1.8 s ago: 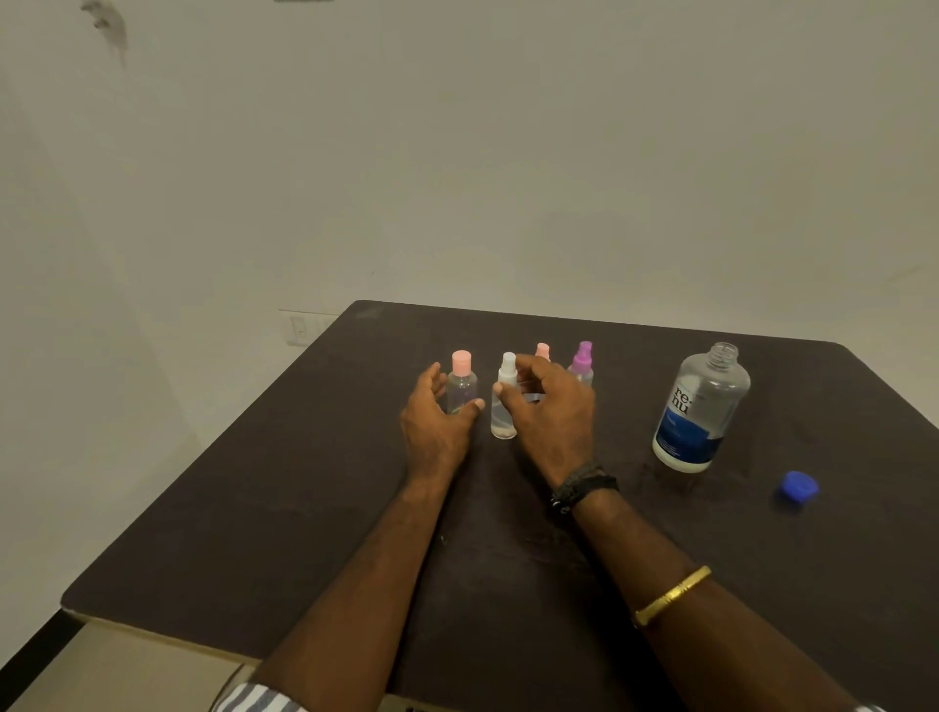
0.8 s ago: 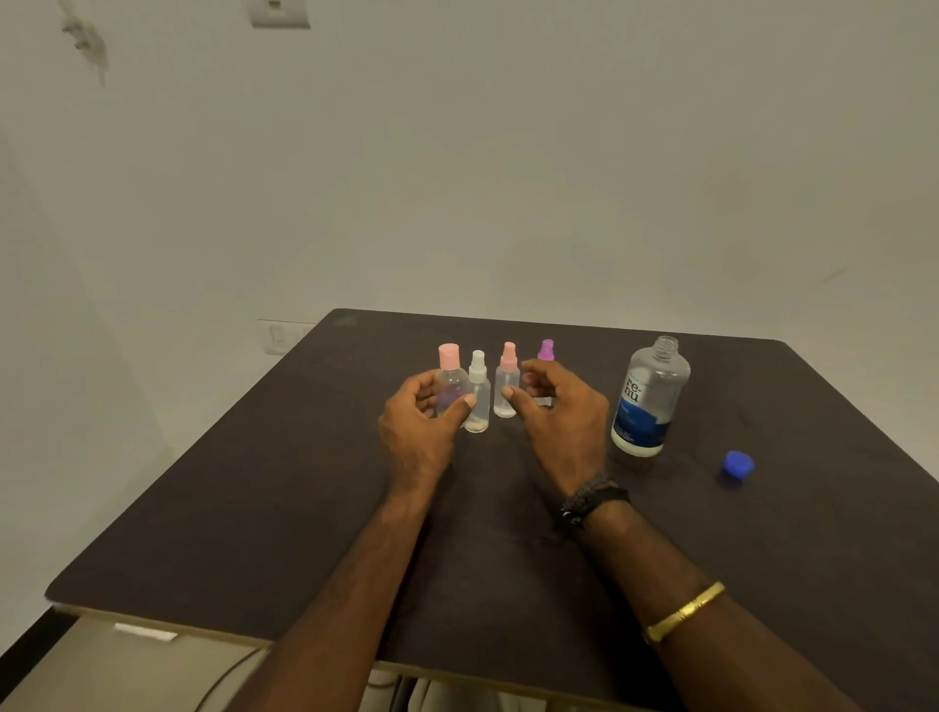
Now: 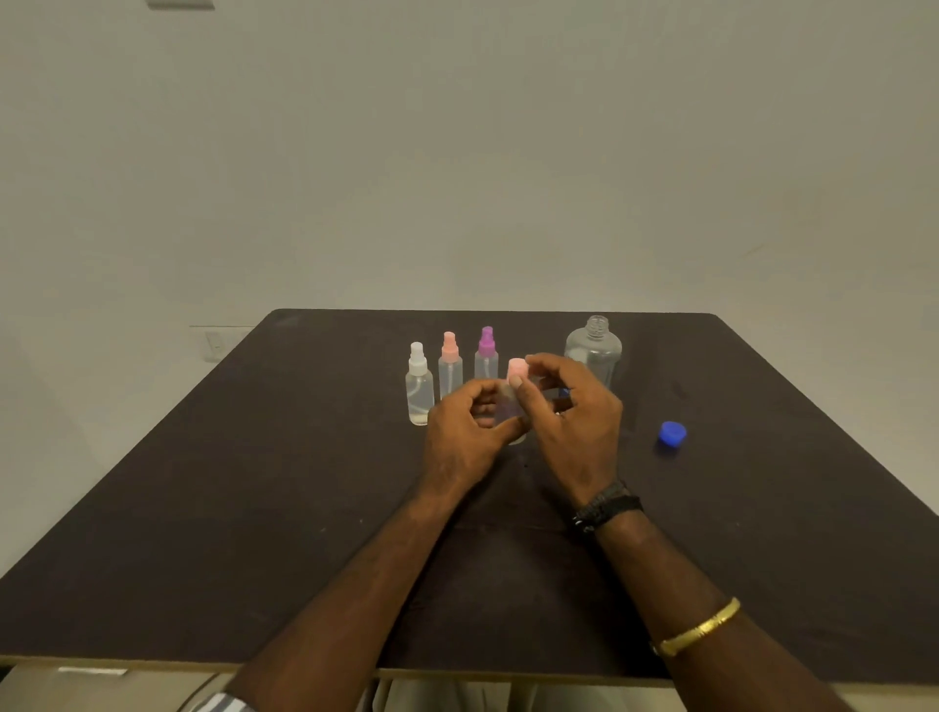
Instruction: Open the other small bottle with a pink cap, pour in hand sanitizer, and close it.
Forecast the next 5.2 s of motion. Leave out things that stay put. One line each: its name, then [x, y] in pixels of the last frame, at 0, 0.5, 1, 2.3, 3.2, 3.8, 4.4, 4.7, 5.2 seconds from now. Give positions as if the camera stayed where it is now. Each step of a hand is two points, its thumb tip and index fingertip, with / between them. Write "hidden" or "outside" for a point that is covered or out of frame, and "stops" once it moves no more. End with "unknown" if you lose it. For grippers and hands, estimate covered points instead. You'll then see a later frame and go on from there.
small clear bottle with purple label: [512, 410] [528, 430] [533, 437] [532, 435] [515, 418] [512, 414] [524, 409] stops
pink screw cap: [518, 368] [537, 388] [543, 394] [539, 391] [554, 420] [547, 447] stops
left hand: [531, 411]/[505, 383] [543, 441]/[522, 398] [545, 444]/[532, 407] [542, 445]/[525, 406] [525, 433]/[503, 395] [521, 427]/[495, 390] [531, 422]/[506, 380] [535, 421]/[511, 376] [535, 419]/[511, 375]
right hand: [520, 376]/[533, 360] [521, 390]/[545, 387] [523, 394]/[537, 376] [523, 400]/[544, 375] [549, 419]/[550, 412] [557, 397]/[563, 385] [565, 375]/[621, 329] [564, 376]/[610, 316] [577, 377]/[580, 317]

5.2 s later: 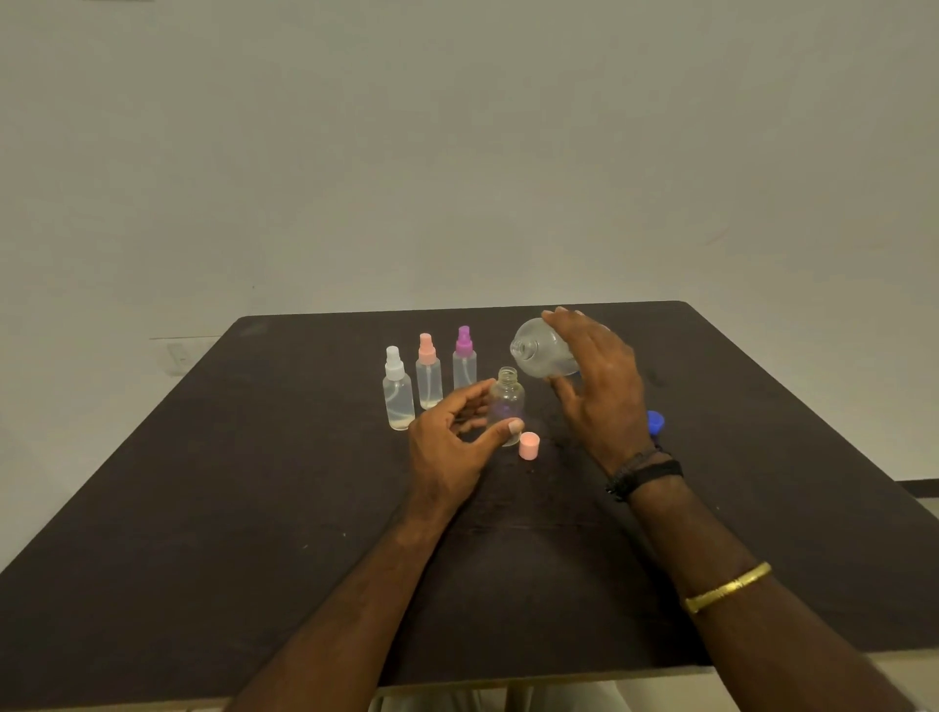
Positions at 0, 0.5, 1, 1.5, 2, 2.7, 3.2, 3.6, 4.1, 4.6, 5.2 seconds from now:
large clear bottle with blue label: [555, 348] [569, 340] [575, 336] [578, 334] [580, 333] [580, 330] stops
right hand: [555, 374]/[555, 314] [568, 360]/[553, 316] [574, 358]/[555, 314] [585, 359]/[554, 315] [587, 358]/[554, 313] [591, 357]/[555, 311] [591, 357]/[555, 311] [596, 356]/[557, 311] stops

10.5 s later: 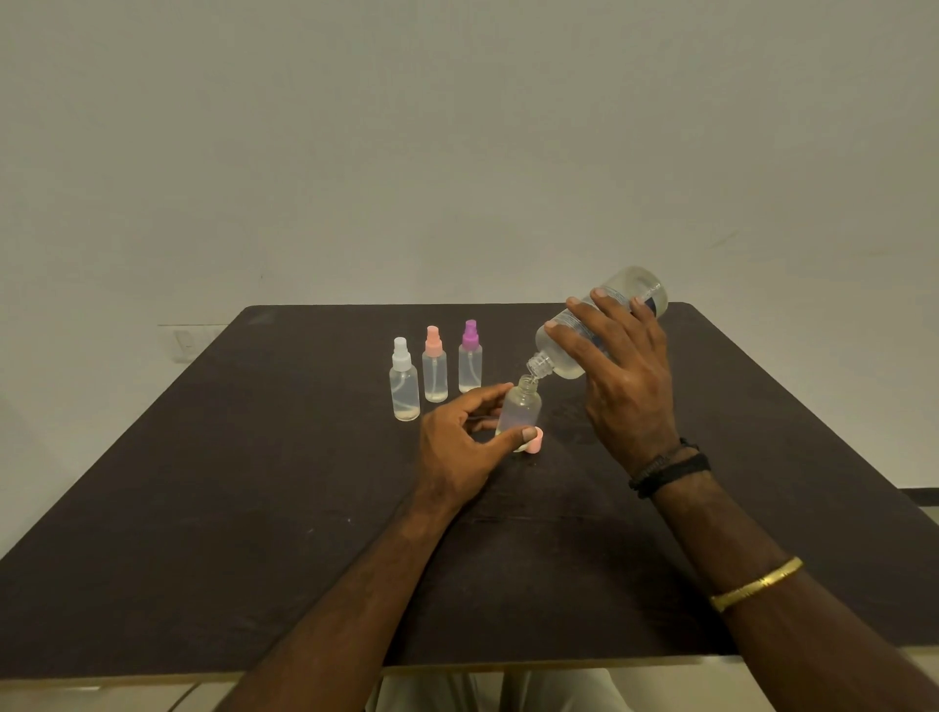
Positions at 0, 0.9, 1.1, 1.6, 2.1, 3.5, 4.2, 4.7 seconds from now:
small clear bottle with purple label: [519, 413] [517, 410] [513, 407] stops
pink screw cap: [534, 440] [534, 440] [534, 440] [534, 440] [534, 440] [545, 371] [525, 354] [536, 349]
large clear bottle with blue label: [599, 321] [565, 350] [570, 347] [578, 370] [580, 371] [571, 348] stops
left hand: [530, 423]/[503, 379] [529, 419]/[502, 375] [525, 417]/[496, 374] [515, 415]/[484, 374] [517, 416]/[488, 374] stops
right hand: [605, 353]/[566, 316] [567, 380]/[566, 318] [549, 380]/[581, 309] [564, 372]/[605, 319] [563, 376]/[606, 322] [542, 367]/[549, 357] [528, 351]/[523, 322] [537, 347]/[536, 320]

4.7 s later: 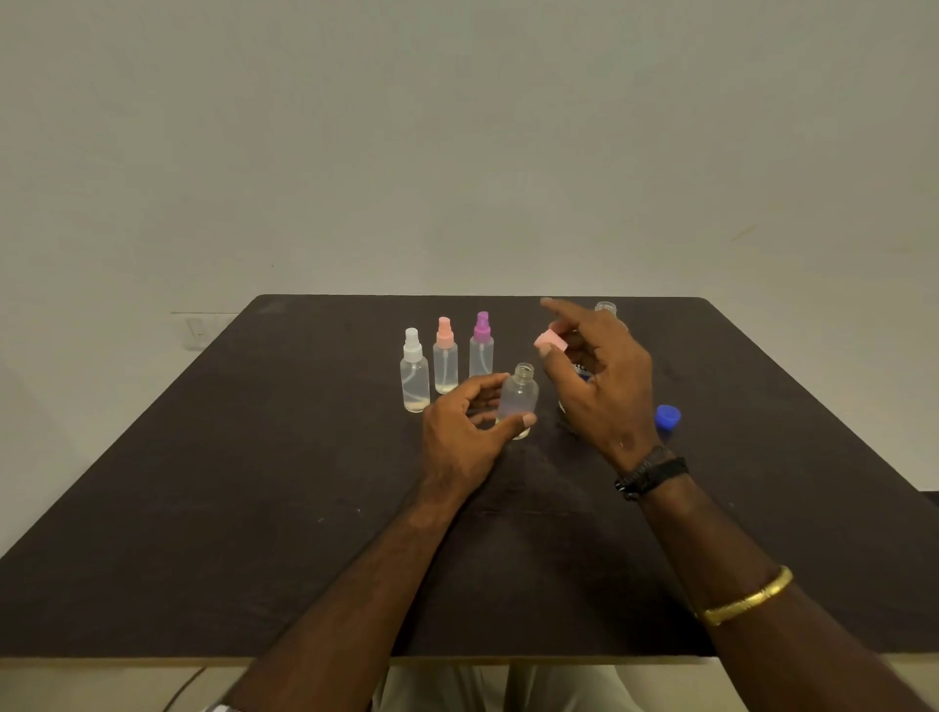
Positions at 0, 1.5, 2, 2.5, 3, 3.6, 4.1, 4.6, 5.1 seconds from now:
small clear bottle with purple label: [518, 401] [516, 404] [516, 405] [516, 405] [513, 404] [513, 405] [512, 404] [511, 408] [488, 391]
pink screw cap: [550, 342] [526, 364] [527, 368] [525, 366] [523, 367] [524, 367] [519, 365] [517, 369] [489, 356]
left hand: [531, 412]/[502, 370] [529, 414]/[503, 371] [531, 414]/[505, 370] [529, 413]/[502, 371] [526, 410]/[500, 371] [527, 411]/[501, 370] [526, 410]/[501, 371] [526, 413]/[500, 378] [501, 397]/[471, 366]
right hand: [550, 340]/[550, 313] [522, 369]/[530, 357] [520, 371]/[532, 358] [518, 368]/[534, 359] [523, 370]/[529, 359] [511, 374]/[536, 342] [515, 372]/[530, 335] [510, 378]/[517, 360] [505, 383]/[517, 359]

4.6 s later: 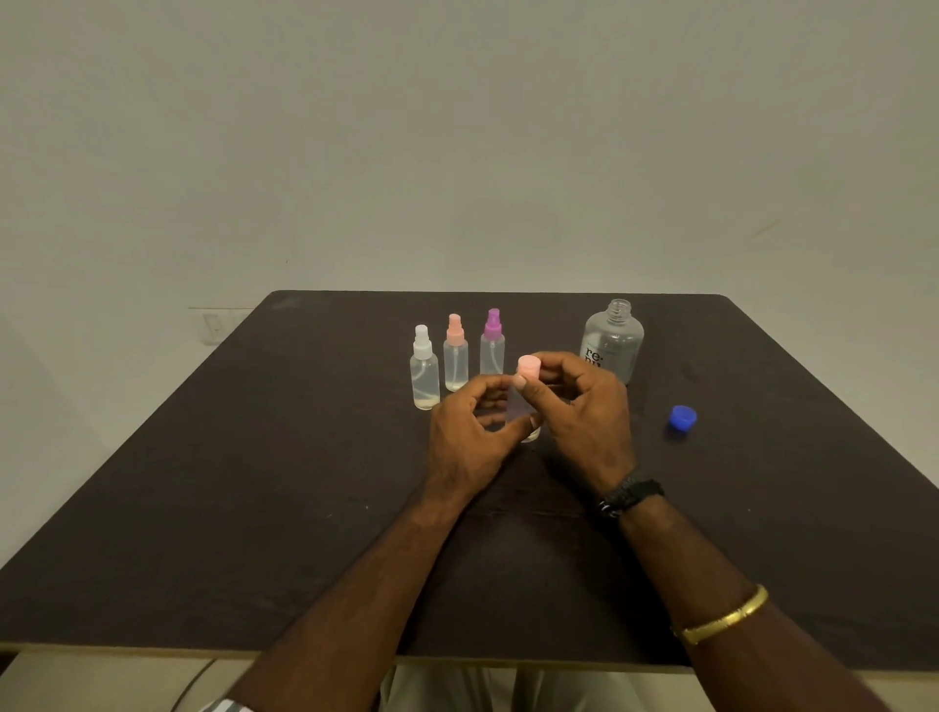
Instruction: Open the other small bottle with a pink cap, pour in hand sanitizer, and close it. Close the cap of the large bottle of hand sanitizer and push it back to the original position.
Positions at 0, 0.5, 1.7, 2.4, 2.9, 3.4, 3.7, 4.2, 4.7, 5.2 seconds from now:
small clear bottle with purple label: [522, 407] [499, 389] [388, 397] stops
pink screw cap: [528, 367] [500, 353] [384, 365] stops
blue bottle cap: [682, 418] [682, 418] [682, 418] [682, 418] [682, 418] [682, 418] [682, 418] [682, 415] [681, 413] [678, 388]
left hand: [537, 412]/[511, 375] [512, 395]/[481, 363] [407, 399]/[366, 382] [419, 392]/[356, 362] [422, 377]/[386, 346] [499, 406]/[495, 377] [531, 393]/[525, 371] [601, 397]/[555, 350] [620, 394]/[560, 339] [615, 389]/[575, 342]
right hand: [521, 376]/[528, 358] [515, 381]/[529, 356] [503, 404]/[506, 385] [508, 394]/[516, 378] [513, 391]/[522, 373] [531, 387]/[541, 370] [550, 380]/[557, 367] [621, 390]/[627, 382] [661, 411]/[677, 386] [664, 391]/[674, 356]

